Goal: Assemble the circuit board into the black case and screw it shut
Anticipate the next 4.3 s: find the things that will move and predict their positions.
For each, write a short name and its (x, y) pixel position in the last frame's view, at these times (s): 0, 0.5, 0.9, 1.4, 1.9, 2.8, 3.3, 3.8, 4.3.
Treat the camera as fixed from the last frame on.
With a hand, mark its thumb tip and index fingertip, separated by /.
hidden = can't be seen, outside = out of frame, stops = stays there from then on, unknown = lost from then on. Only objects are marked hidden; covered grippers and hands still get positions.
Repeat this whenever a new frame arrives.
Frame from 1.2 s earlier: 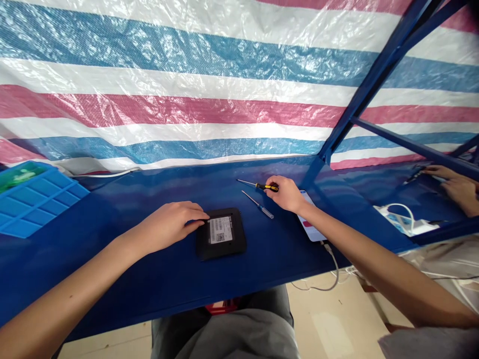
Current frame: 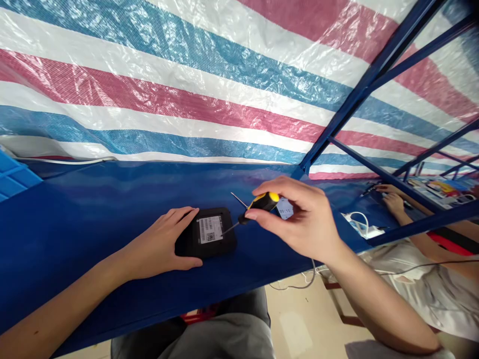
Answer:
black and yellow screwdriver: (253, 209) (236, 217) (228, 218) (223, 220) (226, 215) (223, 215) (222, 216) (226, 217) (210, 187)
right hand: (249, 216)/(254, 200) (225, 230)/(227, 217) (220, 229)/(213, 208) (219, 229)/(202, 204) (227, 226)/(209, 199) (225, 222)/(205, 200) (217, 236)/(209, 204) (228, 230)/(211, 195) (199, 195)/(210, 175)

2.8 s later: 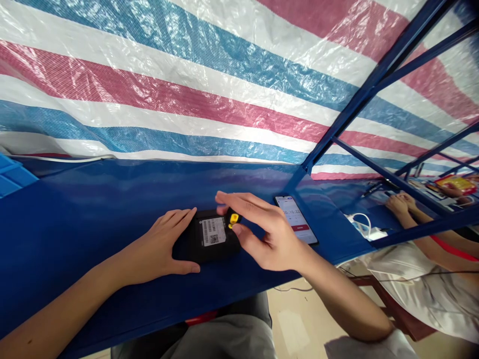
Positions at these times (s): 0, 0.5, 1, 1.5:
black and yellow screwdriver: (231, 219) (229, 220) (233, 222) (217, 189)
right hand: (232, 227)/(212, 203) (224, 242)/(215, 208) (234, 235)/(218, 198) (205, 198)/(217, 177)

